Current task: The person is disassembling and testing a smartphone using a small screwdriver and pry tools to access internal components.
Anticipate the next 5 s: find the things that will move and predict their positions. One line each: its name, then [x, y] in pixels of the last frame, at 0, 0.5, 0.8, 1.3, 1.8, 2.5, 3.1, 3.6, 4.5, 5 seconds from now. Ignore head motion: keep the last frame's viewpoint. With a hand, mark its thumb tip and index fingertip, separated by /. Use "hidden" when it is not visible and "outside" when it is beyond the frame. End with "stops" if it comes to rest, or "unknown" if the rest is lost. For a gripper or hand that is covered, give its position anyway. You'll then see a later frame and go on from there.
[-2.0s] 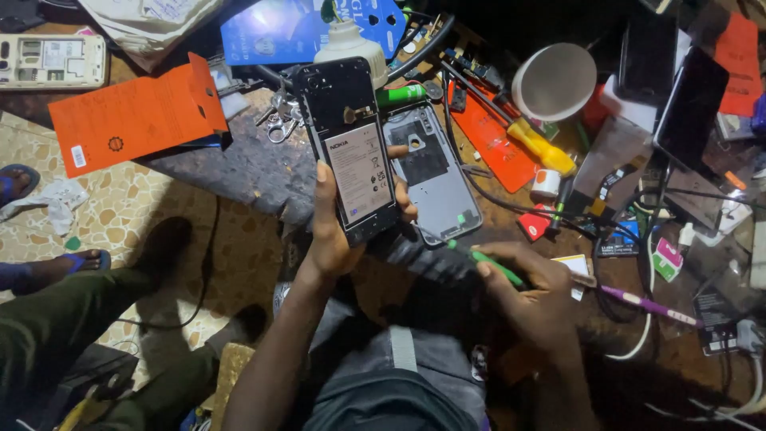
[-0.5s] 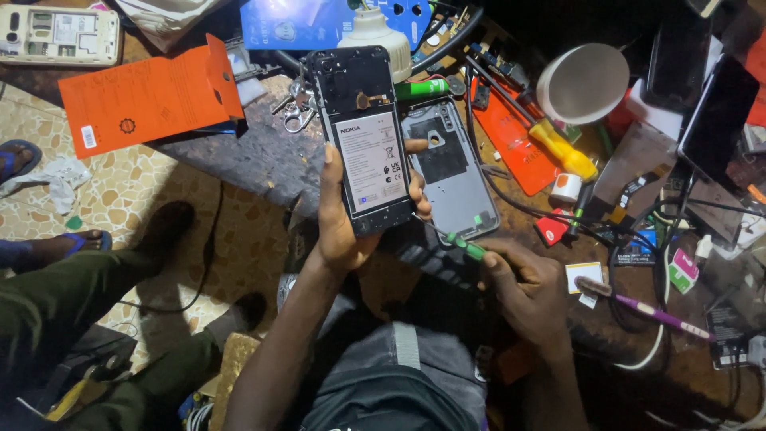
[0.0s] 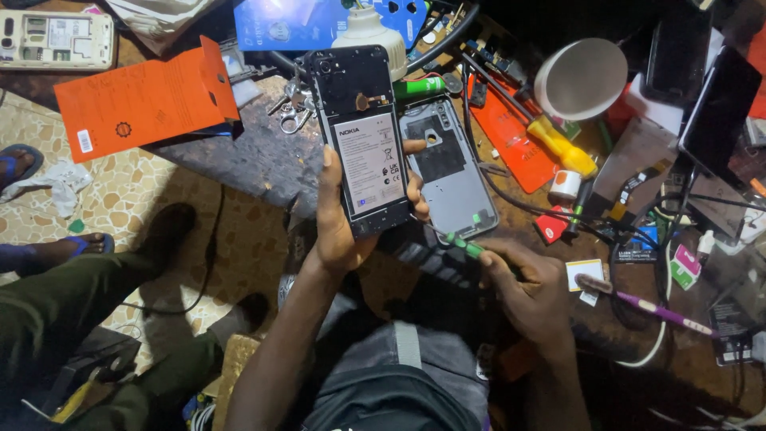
black Nokia smartphone: [364, 140] [363, 139] [361, 135] [357, 133] [359, 133] [363, 134] [375, 132] [377, 133] [384, 140] [388, 144]
small green-handled screwdriver: [472, 249] [472, 249] [463, 249] [462, 249] [463, 248] [463, 248] [459, 246] [464, 246] [480, 230] [471, 228]
left hand: [326, 152]/[418, 142] [326, 152]/[418, 138] [325, 155]/[418, 136] [321, 155]/[413, 132] [322, 156]/[413, 133] [331, 155]/[413, 130] [344, 164]/[419, 134] [345, 165]/[424, 136] [355, 175]/[427, 155] [352, 166]/[431, 153]
right hand: [483, 251]/[468, 248] [484, 252]/[470, 249] [477, 258]/[470, 249] [474, 260]/[469, 248] [480, 258]/[470, 248] [464, 255]/[465, 246] [467, 266]/[471, 245] [463, 262]/[473, 248] [479, 250]/[478, 225] [475, 244]/[469, 227]

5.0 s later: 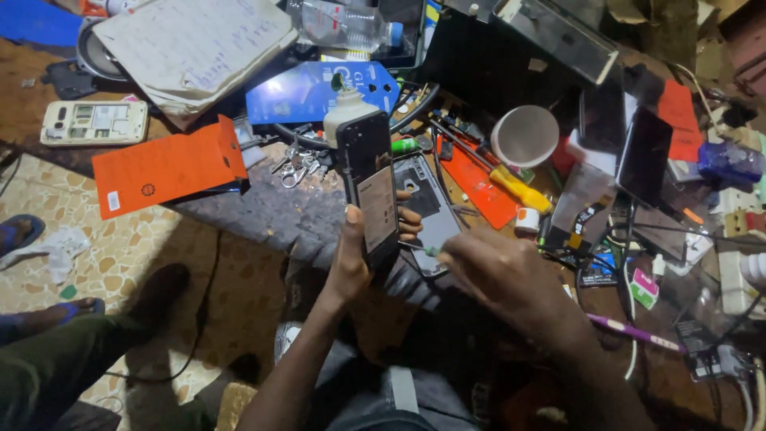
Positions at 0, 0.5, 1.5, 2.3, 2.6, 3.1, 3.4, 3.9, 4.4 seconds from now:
black Nokia smartphone: [370, 189] [368, 193] [367, 193] [366, 194] [353, 193] [361, 194] [361, 195] [344, 194] [334, 191]
small green-handled screwdriver: [443, 255] [445, 254] [446, 257] [450, 260] [443, 251] [446, 256] [445, 254] [475, 272] [463, 270]
left hand: [341, 207]/[406, 196] [342, 212]/[406, 196] [339, 221]/[406, 198] [341, 227]/[404, 199] [326, 223]/[393, 194] [330, 224]/[397, 199] [333, 224]/[396, 198] [335, 235]/[384, 196] [318, 220]/[379, 193]
right hand: [448, 268]/[441, 254] [450, 265]/[435, 247] [447, 272]/[441, 256] [449, 270]/[448, 232] [438, 269]/[448, 250] [452, 271]/[457, 261] [453, 265]/[455, 257] [485, 286]/[487, 272] [469, 282]/[471, 269]

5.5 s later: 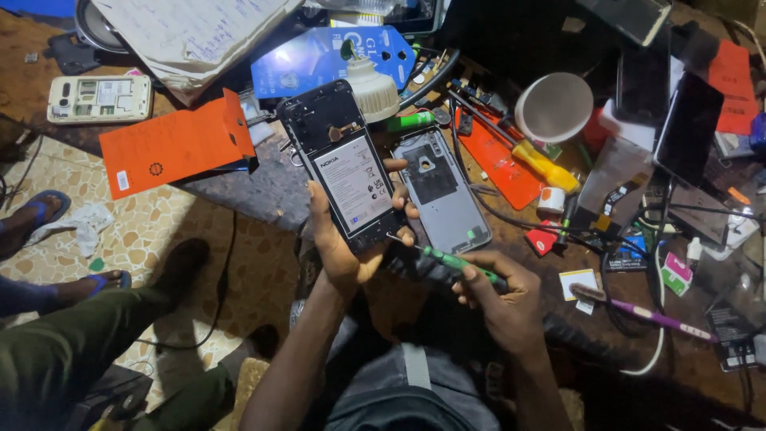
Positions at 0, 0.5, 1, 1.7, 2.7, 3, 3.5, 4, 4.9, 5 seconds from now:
black Nokia smartphone: [342, 165] [346, 165] [347, 164] [347, 164] [381, 147] stops
small green-handled screwdriver: [450, 260] [453, 261] [453, 261] [453, 261] [467, 236] stops
left hand: [311, 189]/[400, 164] [315, 189]/[404, 166] [317, 190]/[403, 167] [316, 189]/[406, 166] [354, 187]/[422, 146] [358, 182]/[423, 144] stops
right hand: [466, 268]/[457, 260] [470, 268]/[461, 261] [473, 267]/[462, 263] [473, 267]/[462, 263] [473, 253]/[494, 216] [477, 245]/[482, 240] [476, 239]/[483, 239] [473, 247]/[478, 241] [464, 248]/[474, 237] [468, 243]/[476, 240]

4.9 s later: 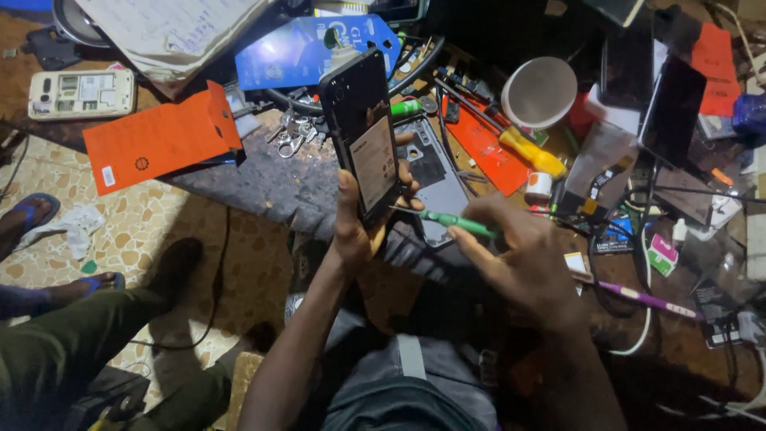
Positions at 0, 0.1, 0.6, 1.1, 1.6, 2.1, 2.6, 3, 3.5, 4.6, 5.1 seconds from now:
black Nokia smartphone: [363, 138] [365, 137] [330, 143] [322, 147] [328, 144] [331, 149] [326, 148] [328, 147] [330, 147] [350, 143] [362, 146]
small green-handled screwdriver: [449, 219] [449, 223] [484, 221] [442, 203] [452, 203] [439, 241] [429, 237] [427, 236] [429, 237] [439, 246] [430, 252]
left hand: [332, 171]/[405, 133] [336, 169]/[405, 133] [312, 187]/[377, 132] [301, 181]/[375, 135] [307, 175]/[381, 136] [300, 167]/[386, 138] [296, 163]/[381, 136] [295, 163]/[382, 136] [296, 161]/[383, 136] [318, 169]/[406, 147] [333, 179]/[406, 147]
right hand: [449, 234]/[458, 223] [452, 229]/[460, 226] [483, 232]/[489, 218] [445, 216]/[450, 206] [455, 210]/[463, 202] [445, 246]/[451, 229] [441, 242]/[443, 228] [438, 242]/[445, 227] [436, 244]/[444, 225] [445, 260]/[452, 245] [441, 269]/[444, 251]

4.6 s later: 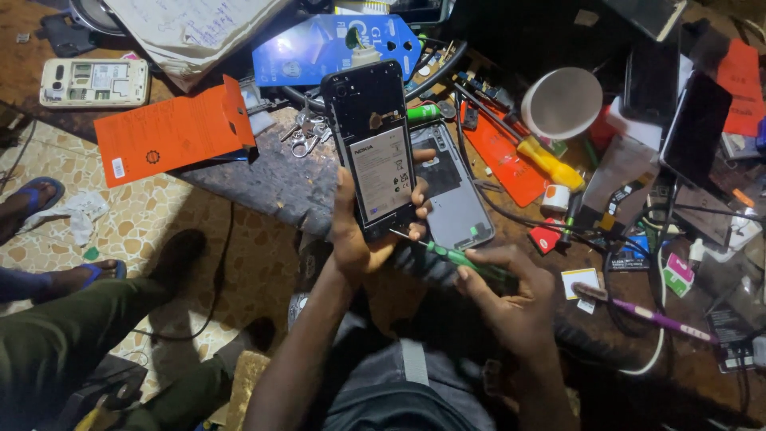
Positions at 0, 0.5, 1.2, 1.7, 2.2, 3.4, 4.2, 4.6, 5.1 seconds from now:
black Nokia smartphone: [372, 148] [386, 152] [381, 150] [381, 150] [395, 154] [477, 176] [468, 176] stops
small green-handled screwdriver: [456, 257] [450, 264] [451, 257] [448, 254] [455, 258] [566, 227] [545, 199] [548, 200] [543, 195]
left hand: [339, 174]/[428, 154] [356, 186]/[429, 155] [354, 185]/[427, 154] [354, 183]/[426, 155] [369, 191]/[433, 156] [459, 218]/[425, 143] stops
right hand: [461, 272]/[470, 257] [460, 282]/[464, 265] [459, 279]/[469, 263] [453, 272]/[464, 254] [462, 269]/[469, 265] [524, 236]/[534, 222] [446, 189]/[515, 193] [453, 191]/[511, 194] [453, 191]/[511, 194]

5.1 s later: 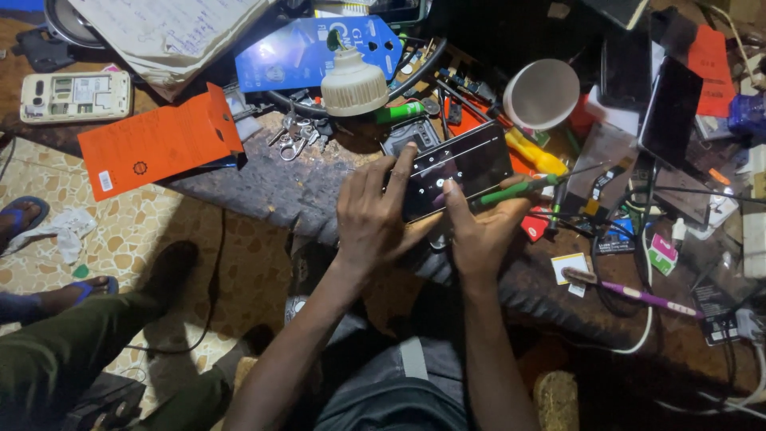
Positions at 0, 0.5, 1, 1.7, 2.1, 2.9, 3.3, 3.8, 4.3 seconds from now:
black Nokia smartphone: [451, 172] [451, 172] [451, 172] [465, 180] [482, 163] [474, 124] stops
small green-handled screwdriver: [527, 186] [524, 185] [524, 184] [542, 179] [567, 129] [557, 94] [533, 101] [527, 102] [527, 102]
left hand: [450, 210]/[414, 144] [447, 211]/[412, 147] [444, 213]/[412, 145] [463, 220]/[430, 152] [436, 169]/[441, 144] [425, 97]/[481, 126] [431, 103]/[488, 124] [427, 100]/[491, 123] [421, 105]/[486, 128]
right hand: [440, 186]/[496, 187] [441, 181]/[497, 181] [465, 185]/[503, 186] [496, 180]/[516, 182] [524, 140]/[520, 131] [519, 112]/[524, 97] [474, 126]/[495, 96] [481, 130]/[493, 108] [489, 117]/[494, 100]

